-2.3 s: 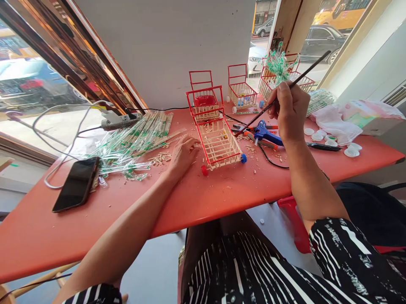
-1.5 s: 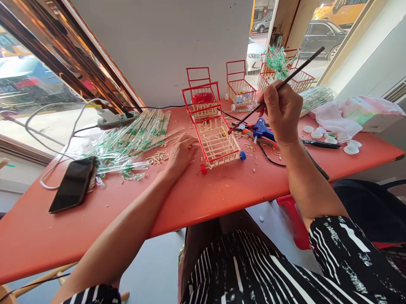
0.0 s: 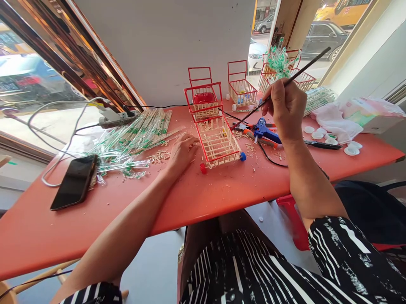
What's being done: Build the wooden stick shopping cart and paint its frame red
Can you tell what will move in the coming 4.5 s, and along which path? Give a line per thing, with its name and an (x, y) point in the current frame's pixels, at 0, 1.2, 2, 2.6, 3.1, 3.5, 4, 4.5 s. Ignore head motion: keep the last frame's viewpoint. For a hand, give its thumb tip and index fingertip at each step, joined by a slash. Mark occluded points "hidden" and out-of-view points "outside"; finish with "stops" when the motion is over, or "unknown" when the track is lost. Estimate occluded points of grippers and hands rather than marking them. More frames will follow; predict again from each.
long thin black paintbrush: (281, 88) (275, 95) (275, 95) (271, 97) (274, 95) (272, 97) (268, 101) (270, 99)
right hand: (278, 77)/(263, 101) (280, 77)/(264, 102) (286, 72)/(265, 101) (281, 74)/(262, 103) (283, 72)/(264, 102) (282, 75)/(263, 105) (276, 77)/(260, 107) (276, 77)/(261, 107)

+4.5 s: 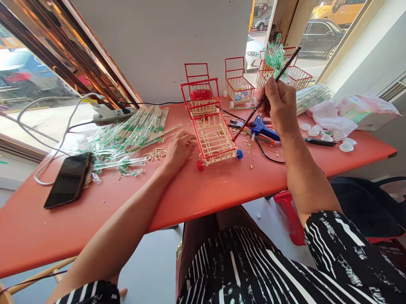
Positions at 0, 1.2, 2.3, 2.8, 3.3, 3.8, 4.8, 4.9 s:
long thin black paintbrush: (266, 95) (275, 87) (268, 90) (269, 90) (266, 91) (276, 88) stops
right hand: (272, 71)/(258, 103) (261, 83)/(253, 103) (257, 84)/(248, 100) (256, 85)/(245, 100) (257, 85)/(247, 101) (267, 81)/(254, 103) (268, 78)/(261, 104) (271, 75)/(262, 103)

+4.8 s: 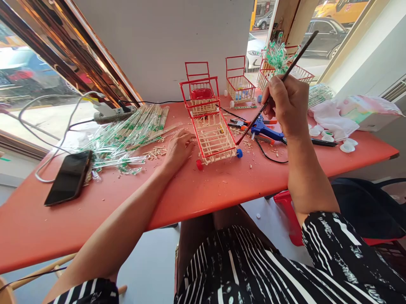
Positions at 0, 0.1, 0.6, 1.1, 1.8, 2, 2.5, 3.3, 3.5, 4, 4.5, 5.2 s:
long thin black paintbrush: (277, 88) (279, 87) (273, 91) (275, 90) (273, 87) (276, 83) (274, 83) (268, 86) stops
right hand: (268, 77)/(262, 104) (271, 74)/(262, 102) (264, 73)/(262, 103) (266, 76)/(260, 103) (276, 69)/(262, 97) (279, 68)/(263, 94) (272, 72)/(257, 93) (264, 76)/(253, 95) (264, 76)/(252, 95) (262, 77)/(253, 97) (263, 77)/(253, 97) (271, 71)/(259, 94)

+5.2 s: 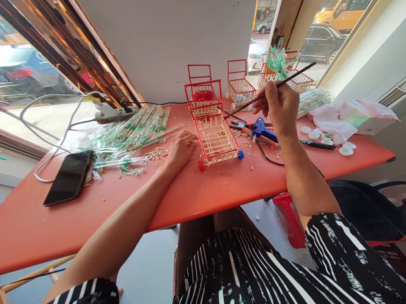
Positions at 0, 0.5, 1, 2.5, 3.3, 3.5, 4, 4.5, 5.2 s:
long thin black paintbrush: (270, 90) (273, 89) (270, 91) (283, 85) (231, 69) (225, 78) (225, 76) (230, 75) (272, 88)
right hand: (274, 76)/(261, 97) (273, 73)/(263, 97) (271, 75)/(260, 97) (283, 67)/(273, 86) (222, 65)/(224, 73) (219, 75)/(221, 79) (217, 72)/(221, 78) (228, 68)/(228, 75) (278, 74)/(272, 88)

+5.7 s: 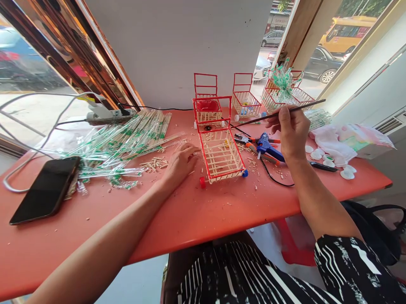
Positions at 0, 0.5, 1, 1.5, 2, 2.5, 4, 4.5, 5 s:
long thin black paintbrush: (278, 114) (278, 114) (278, 116) (281, 118) (288, 120) (290, 128) (284, 122) (280, 122) (285, 120)
right hand: (282, 104)/(274, 114) (282, 106)/(275, 115) (283, 106)/(274, 117) (283, 109)/(278, 118) (290, 111)/(281, 122) (291, 116)/(284, 128) (279, 119)/(270, 126) (277, 119)/(269, 124) (281, 119)/(273, 118)

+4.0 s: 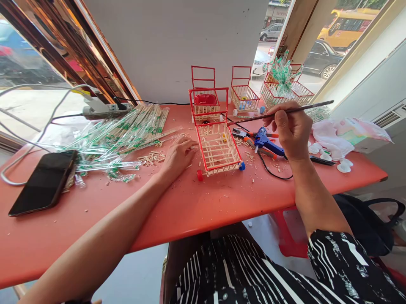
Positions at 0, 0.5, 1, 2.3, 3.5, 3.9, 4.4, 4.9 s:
right hand: (275, 110)/(267, 118) (273, 110)/(266, 116) (278, 110)/(270, 110) (283, 110)/(276, 107) (284, 106)/(278, 106) (282, 107)/(277, 106) (282, 106)/(278, 106) (279, 112)/(275, 112)

